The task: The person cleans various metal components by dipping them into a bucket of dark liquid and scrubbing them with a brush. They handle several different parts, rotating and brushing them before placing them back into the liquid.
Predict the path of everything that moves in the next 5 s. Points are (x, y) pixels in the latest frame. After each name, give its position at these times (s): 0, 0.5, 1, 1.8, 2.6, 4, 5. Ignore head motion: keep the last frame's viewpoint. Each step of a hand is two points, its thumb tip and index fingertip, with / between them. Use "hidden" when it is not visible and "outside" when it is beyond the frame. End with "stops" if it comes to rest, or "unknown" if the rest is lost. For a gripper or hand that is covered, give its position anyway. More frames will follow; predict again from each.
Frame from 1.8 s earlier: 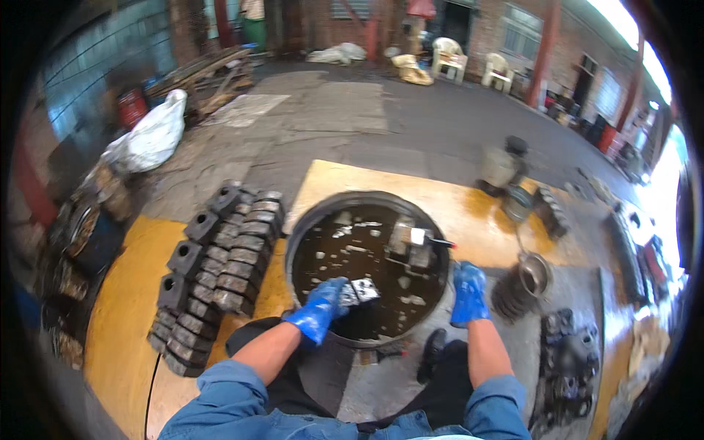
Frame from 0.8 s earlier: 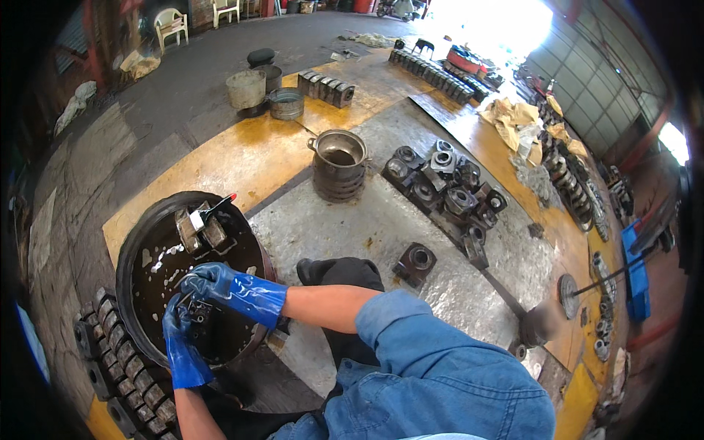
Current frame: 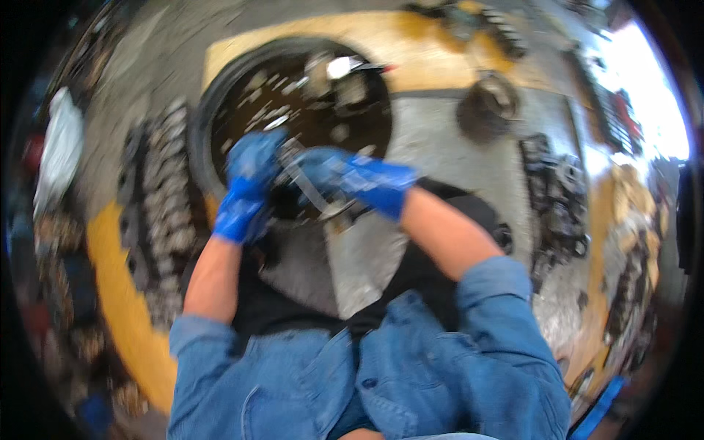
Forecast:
bent metal wire hook: (308, 187) (313, 149) (309, 150) (314, 148) (318, 149) (304, 169) (319, 143)
left hand: (277, 148)/(281, 134) (275, 159)/(268, 132) (276, 203)/(261, 162) (281, 194)/(268, 158) (280, 193)/(269, 158) (278, 193)/(261, 151) (284, 187)/(263, 153)
right hand: (294, 175)/(286, 174) (317, 157)/(308, 155) (319, 158)/(313, 154) (319, 156)/(318, 161) (318, 154)/(315, 161) (307, 176)/(306, 183) (325, 153)/(328, 155)

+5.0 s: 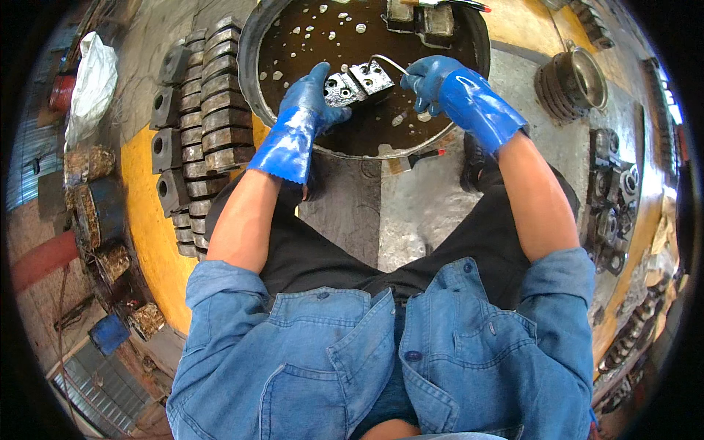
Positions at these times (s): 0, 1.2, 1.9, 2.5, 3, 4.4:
bent metal wire hook: (398, 67) (397, 73) (396, 92) (390, 67) (365, 89) (362, 86)
right hand: (404, 80)/(406, 84) (408, 86)/(404, 86) (409, 105)/(408, 100) (400, 86)/(402, 91) (373, 90)/(375, 100) (372, 98)/(367, 106)

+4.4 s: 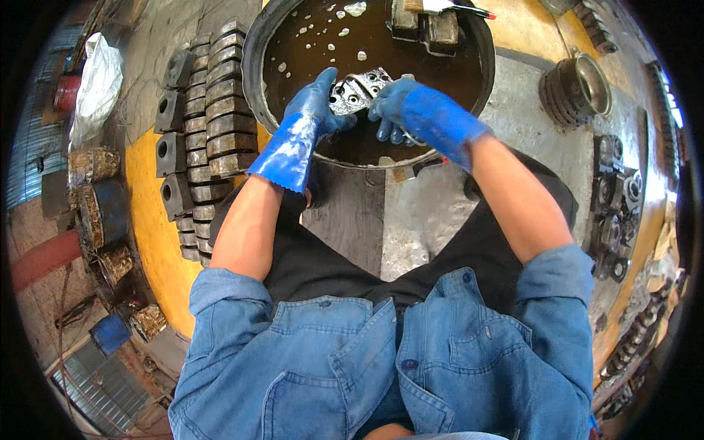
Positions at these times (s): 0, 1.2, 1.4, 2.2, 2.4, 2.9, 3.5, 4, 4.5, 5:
metal bearing housing block: (359, 92) (361, 94) (362, 92) (359, 91) (356, 88) (363, 92) (362, 94) (368, 85) (383, 69) (382, 23)
bent metal wire hook: (366, 95) (396, 76) (393, 79) (380, 93) (376, 94) (373, 110) (400, 70) (479, 38) (496, 24) (502, 13)
left hand: (350, 118)/(331, 73) (343, 122)/(332, 76) (342, 119)/(332, 70) (345, 116)/(332, 69) (341, 112)/(327, 69) (342, 115)/(333, 67) (340, 118)/(331, 70) (353, 104)/(334, 56) (379, 76)/(347, 37) (399, 49)/(374, 32)
right hand: (376, 107)/(371, 115) (413, 100)/(411, 98) (407, 107)/(406, 101) (387, 107)/(392, 112) (385, 110)/(387, 118) (388, 123)/(390, 124) (402, 85)/(400, 92) (465, 32)/(458, 36) (480, 17)/(472, 23) (493, 20)/(484, 23)

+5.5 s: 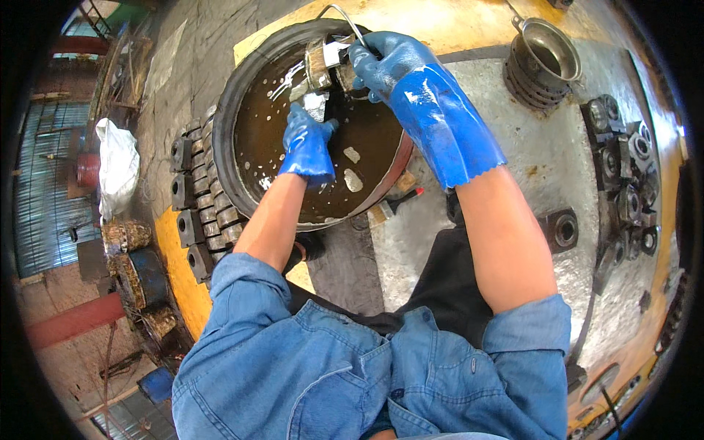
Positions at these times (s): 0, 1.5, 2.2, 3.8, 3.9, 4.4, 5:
metal bearing housing block: (316, 107) (320, 152) (311, 179) (309, 131) (307, 132) (314, 127) (321, 121)
bent metal wire hook: (356, 33) (345, 53) (338, 50) (396, 34) (399, 35) (412, 75) hidden
left hand: (332, 122)/(302, 111) (338, 184)/(317, 159) (318, 180)/(320, 175) (325, 143)/(302, 129) (326, 143)/(302, 129) (333, 139)/(302, 123) (334, 142)/(306, 128)
right hand: (350, 47)/(361, 47) (343, 68)/(350, 62) (333, 62)/(340, 63) (383, 41)/(393, 43) (391, 41)/(401, 43) (422, 88)/(434, 91) (425, 77)/(433, 72)

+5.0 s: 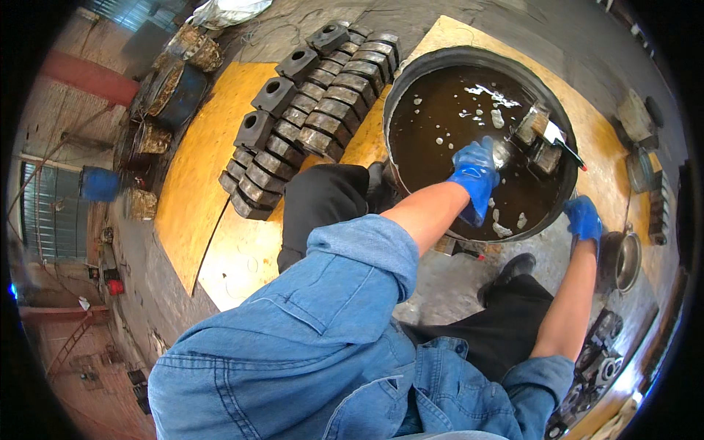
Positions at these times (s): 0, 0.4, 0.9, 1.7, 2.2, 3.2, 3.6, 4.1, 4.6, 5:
metal bearing housing block: (500, 155) (500, 154) (495, 153) (493, 155) (493, 156) (472, 181) (470, 181) (480, 149) (473, 130) (467, 130)
bent metal wire hook: hidden hidden hidden (560, 208) hidden hidden (553, 220) stops
left hand: (494, 178)/(485, 145) (497, 179)/(486, 143) (491, 175)/(484, 144) (488, 172)/(481, 141) (494, 177)/(488, 144) (473, 160)/(478, 169) (473, 158)/(473, 172) (467, 106)/(474, 127) (438, 68)/(455, 82) (433, 69)/(447, 81)
right hand: (569, 205)/(573, 206) (569, 207)/(573, 208) (557, 196)/(564, 201) (563, 184)/(559, 196) (543, 166)/(545, 174) (483, 178)/(472, 187) (476, 178)/(464, 183) (469, 138)/(461, 148) (446, 149)/(460, 146) (437, 155)/(460, 147)

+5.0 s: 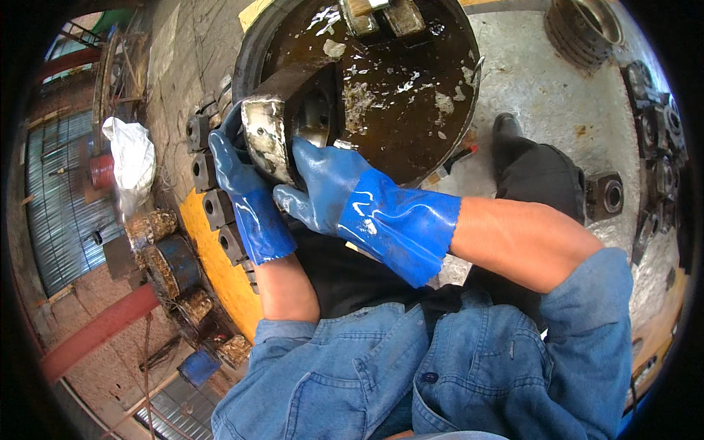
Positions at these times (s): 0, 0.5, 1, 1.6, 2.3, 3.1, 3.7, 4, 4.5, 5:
metal bearing housing block: (288, 123) (315, 139) (314, 142) (313, 142) (315, 146) (345, 130) (353, 127) (352, 133) (356, 112) (359, 111)
paintbrush with red-tipped black handle: (376, 2) (376, 2) (376, 2) (376, 2) (376, 2) (376, 2) (376, 2) (376, 2) outside outside
left hand: (206, 133)/(239, 105) (259, 121)/(280, 108) (251, 117)/(279, 107) (240, 119)/(279, 112) (241, 121)/(278, 114) (285, 105)/(323, 104) (318, 102)/(341, 104) (343, 104)/(348, 105) (371, 127)/(342, 105) (373, 129)/(343, 105)
right hand: (280, 193)/(293, 152) (307, 208)/(319, 173) (307, 199)/(327, 169) (320, 195)/(330, 182) (345, 214)/(352, 200) (376, 187)/(372, 180) (363, 161)/(362, 155) (409, 0)/outside outside outside

